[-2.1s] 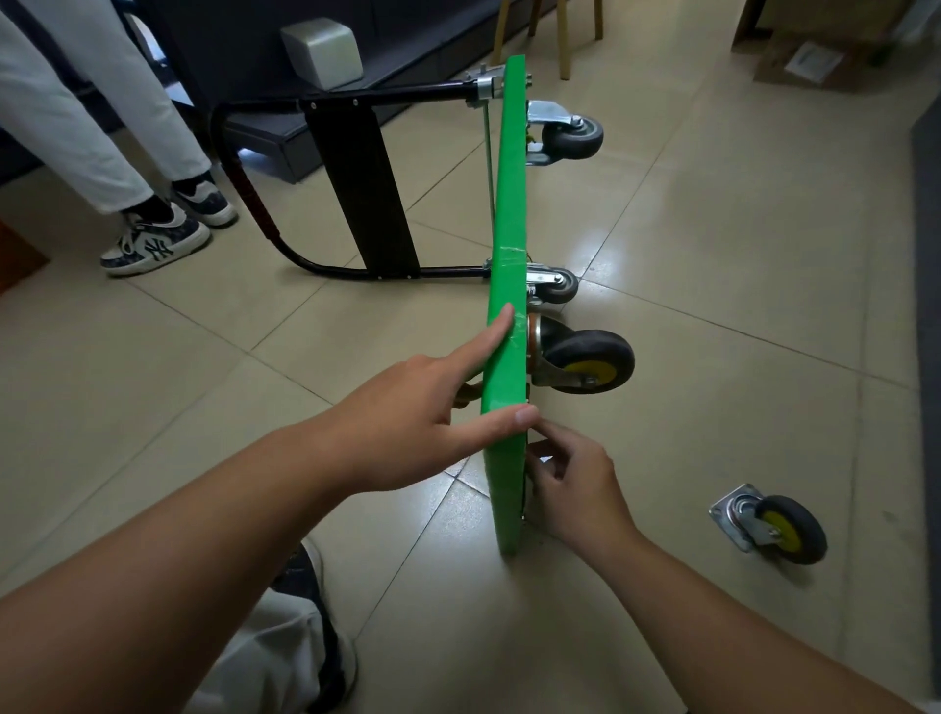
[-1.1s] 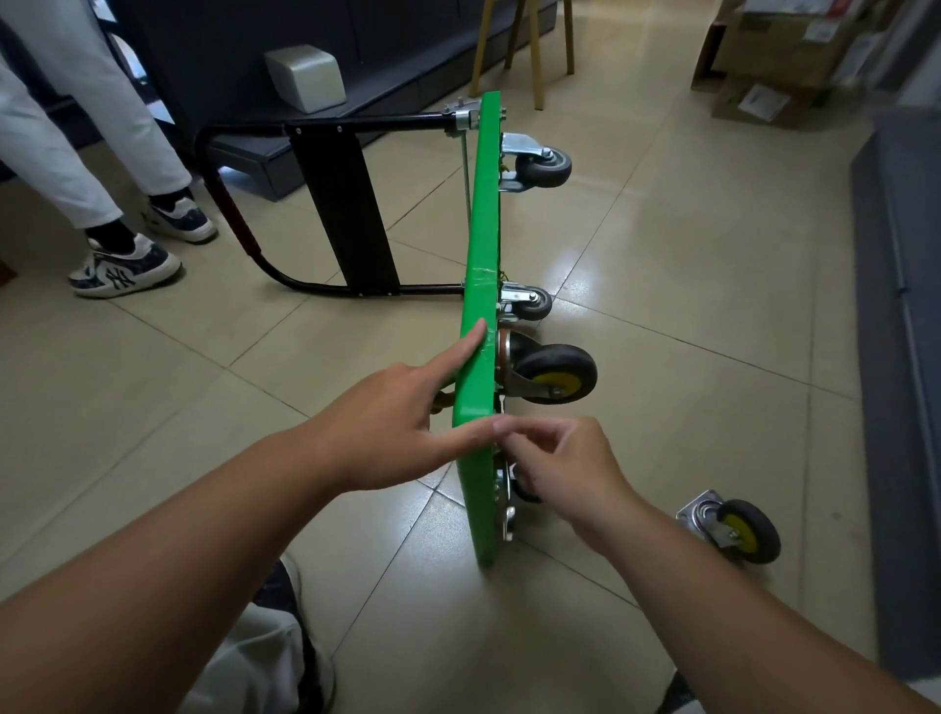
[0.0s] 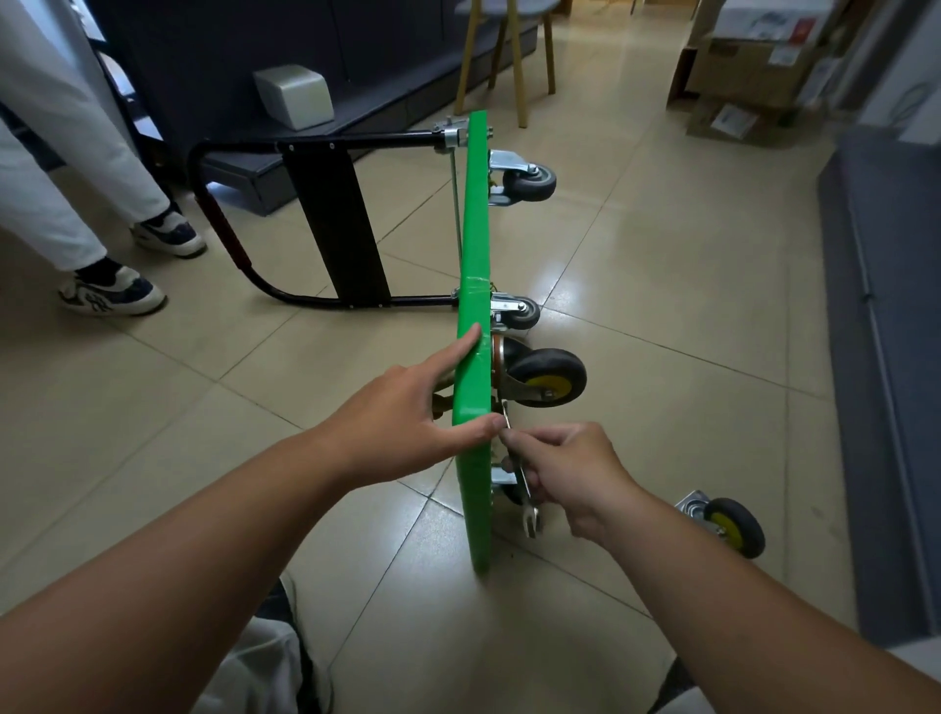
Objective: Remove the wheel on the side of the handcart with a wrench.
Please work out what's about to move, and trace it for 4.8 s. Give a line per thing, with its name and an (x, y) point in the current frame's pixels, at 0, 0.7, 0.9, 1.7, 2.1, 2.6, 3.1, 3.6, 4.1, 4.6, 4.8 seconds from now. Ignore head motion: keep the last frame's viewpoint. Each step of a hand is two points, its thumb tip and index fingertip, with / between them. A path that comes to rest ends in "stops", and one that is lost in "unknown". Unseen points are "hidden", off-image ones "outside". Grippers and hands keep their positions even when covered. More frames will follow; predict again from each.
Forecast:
silver open-end wrench: (520, 474) (501, 459) (492, 467) (503, 484) (516, 497) (511, 467) (498, 490) (492, 478) (507, 488) (527, 556) (529, 582)
left hand: (507, 429)/(484, 313) (506, 407)/(487, 315) (481, 379)/(486, 312) (510, 427)/(488, 310) (504, 428)/(484, 315) (505, 430)/(481, 313) (509, 428)/(483, 313) (515, 425)/(482, 313) (504, 427)/(483, 314) (513, 465)/(478, 318) (512, 462)/(476, 321)
right hand: (506, 431)/(500, 433) (497, 415)/(479, 426) (480, 429)/(470, 420) (496, 454)/(492, 415) (509, 477)/(499, 442) (500, 430)/(495, 417) (487, 449)/(484, 427) (480, 451)/(480, 432) (501, 467)/(497, 452) (512, 542)/(530, 550) (525, 572)/(533, 579)

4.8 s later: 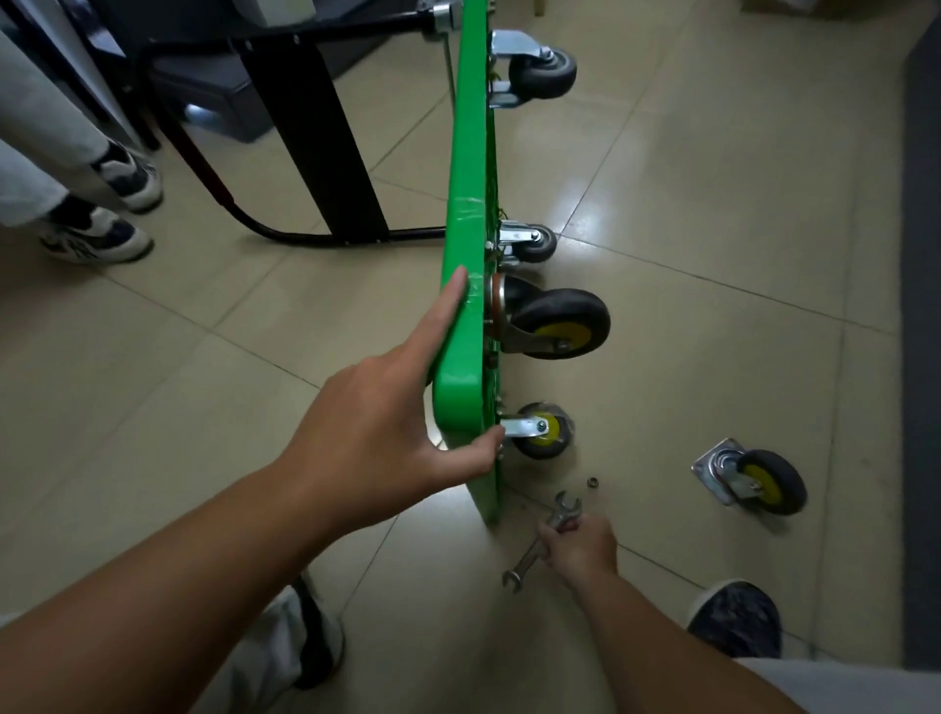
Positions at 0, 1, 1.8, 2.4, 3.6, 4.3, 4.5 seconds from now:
green handcart with black handle: (468, 238) (469, 243) (441, 231) stops
silver open-end wrench: (540, 542) (549, 591) (525, 603) stops
small metal nut: hidden (491, 350) (491, 350) (460, 348) (461, 345) (466, 350) (464, 357)
left hand: (507, 445)/(458, 258) (499, 441)/(458, 265) (467, 443)/(430, 252) stops
right hand: (535, 531)/(544, 539) (549, 590)/(551, 581) (510, 367)/(502, 399) (467, 349)/(465, 370) (478, 347)/(472, 352) (479, 351)/(476, 367) (477, 356)/(474, 371)

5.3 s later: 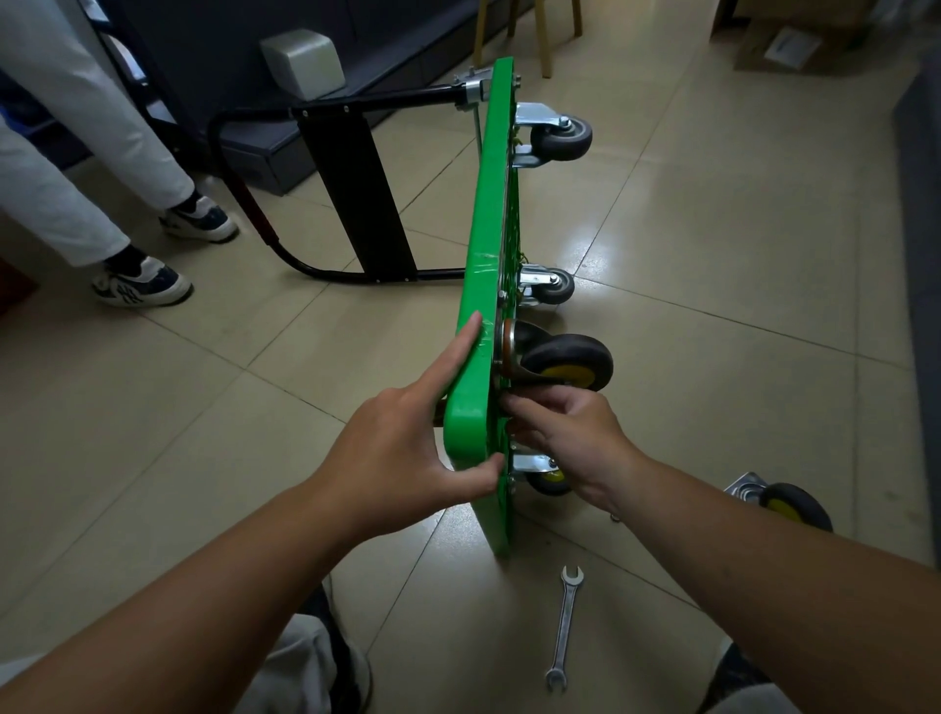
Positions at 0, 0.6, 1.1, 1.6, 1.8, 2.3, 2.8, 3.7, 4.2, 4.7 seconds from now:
green handcart with black handle: (484, 287) (485, 287) (483, 287) (484, 287) (484, 287) (486, 286) (463, 288) (476, 280) (476, 279) (468, 273)
silver open-end wrench: (563, 629) (563, 629) (563, 629) (563, 629) (563, 629) (563, 629) (563, 629) (563, 629) (564, 614) (566, 600)
small metal nut: (501, 396) (501, 394) (502, 390) (501, 390) (498, 384) (499, 401) (578, 470) (601, 521) (611, 542) (611, 542)
left hand: (506, 469)/(474, 304) (507, 468)/(474, 307) (506, 470)/(473, 307) (506, 468)/(472, 306) (504, 468)/(470, 305) (505, 470)/(471, 304) (458, 455)/(436, 301) (445, 352)/(435, 288) (445, 348)/(440, 289) (420, 370)/(443, 268)
right hand: (507, 396)/(502, 393) (508, 399)/(505, 392) (509, 388)/(506, 406) (508, 391)/(505, 396) (505, 386)/(503, 398) (505, 412)/(508, 400) (574, 480)/(582, 470) (607, 559)/(612, 553) unknown

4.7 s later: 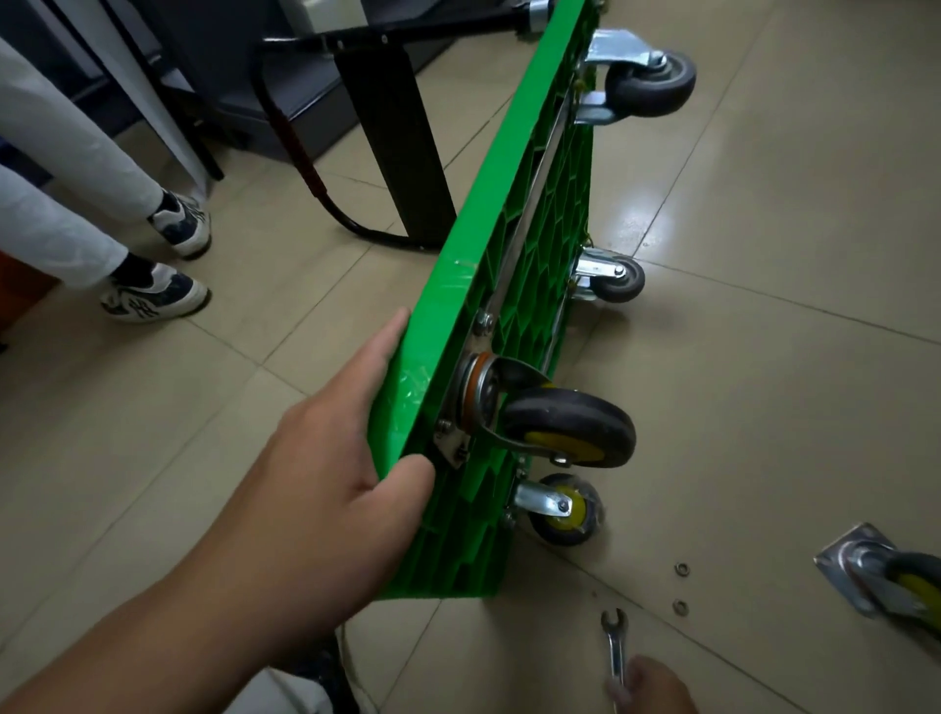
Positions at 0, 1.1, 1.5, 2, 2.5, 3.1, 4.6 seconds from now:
green handcart with black handle: (497, 306) (377, 346) (359, 332) (328, 348) (339, 340) stops
silver open-end wrench: (617, 670) (487, 364) (411, 340) (393, 333) (404, 327) (420, 355) (437, 331)
left hand: (417, 465)/(455, 299) (184, 526)/(207, 408) (189, 496)/(203, 399) (161, 494)/(209, 409) (156, 474)/(211, 408) (155, 474)/(210, 408) (170, 479)/(213, 409)
right hand: (610, 683)/(631, 690) (498, 355)/(510, 363) (416, 326)/(436, 327) (389, 319)/(406, 309) (394, 340)/(415, 315) (400, 365)/(418, 354) (418, 329)/(466, 308)

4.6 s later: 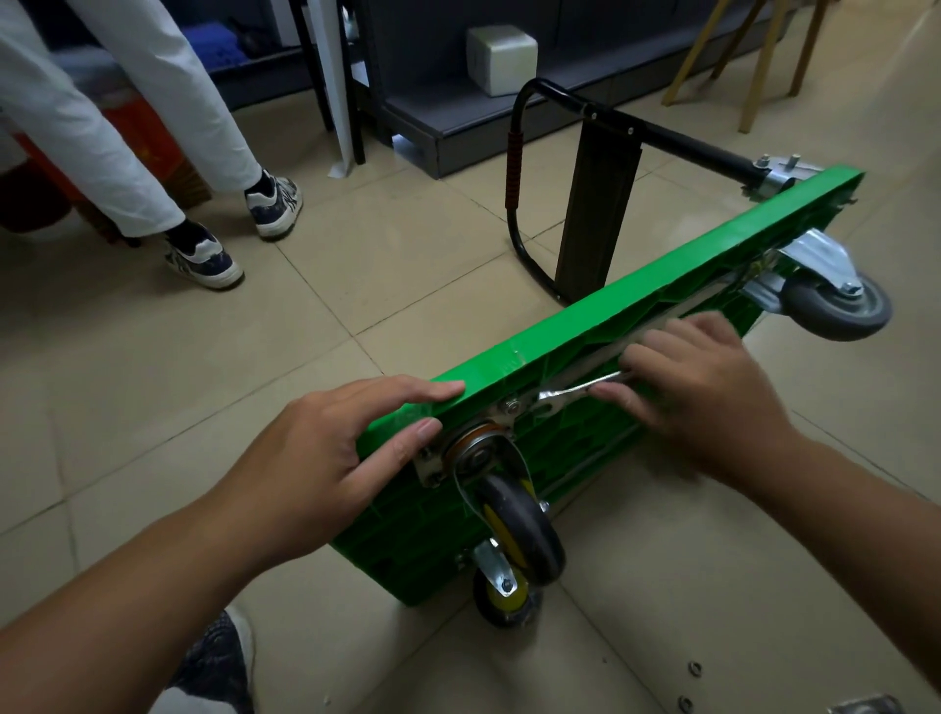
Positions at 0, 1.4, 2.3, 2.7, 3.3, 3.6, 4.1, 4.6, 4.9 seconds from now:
silver open-end wrench: (610, 381) (574, 355) (585, 362) (592, 368) (591, 362) (590, 363) (590, 349) (600, 353) (592, 353)
right hand: (601, 375)/(633, 370) (560, 349)/(603, 317) (557, 353)/(614, 338) (563, 361)/(622, 357) (579, 368)/(606, 349) (575, 371)/(636, 341) (600, 298)/(617, 289) (690, 255)/(675, 283) (674, 264)/(674, 289)

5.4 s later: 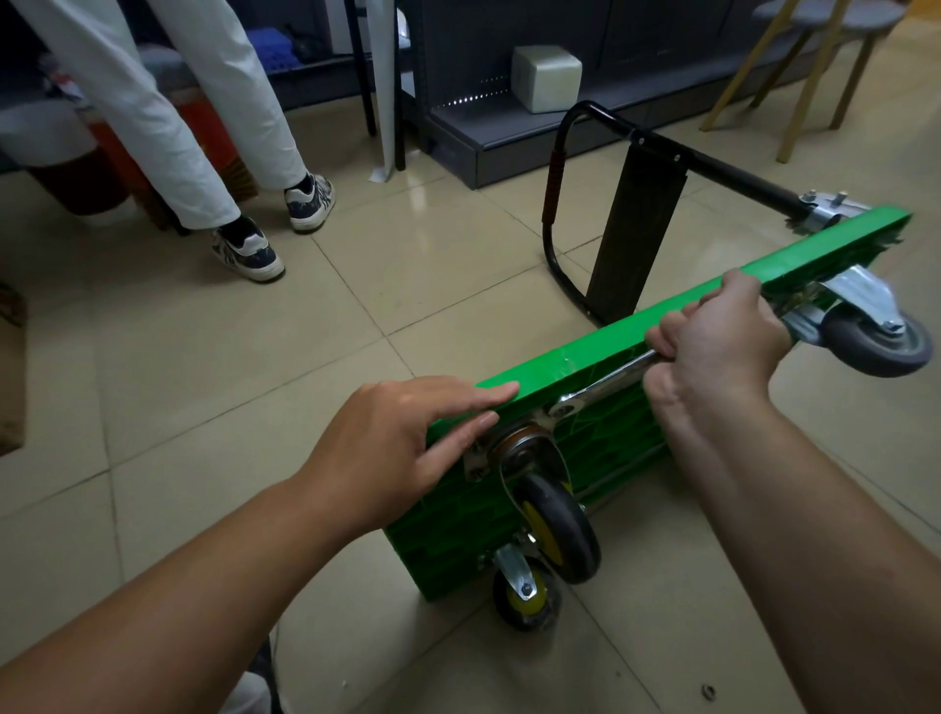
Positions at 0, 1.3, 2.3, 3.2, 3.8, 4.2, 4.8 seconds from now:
green handcart with black handle: (617, 377) (617, 381) (603, 381) (633, 379) (630, 385) (630, 385) (638, 381)
silver open-end wrench: (640, 368) (633, 367) (601, 362) (686, 398) (607, 433) (594, 449) (580, 457)
left hand: (488, 419)/(509, 378) (495, 425)/(512, 381) (493, 418)/(511, 377) (497, 417)/(518, 377) (492, 414)/(508, 374) (511, 414)/(517, 370) (523, 408)/(523, 371)
right hand: (717, 291)/(723, 307) (699, 270)/(714, 294) (642, 241)/(625, 270) (780, 350)/(805, 388) (654, 433)/(670, 438) (637, 458)/(605, 459) (604, 439)/(592, 491)

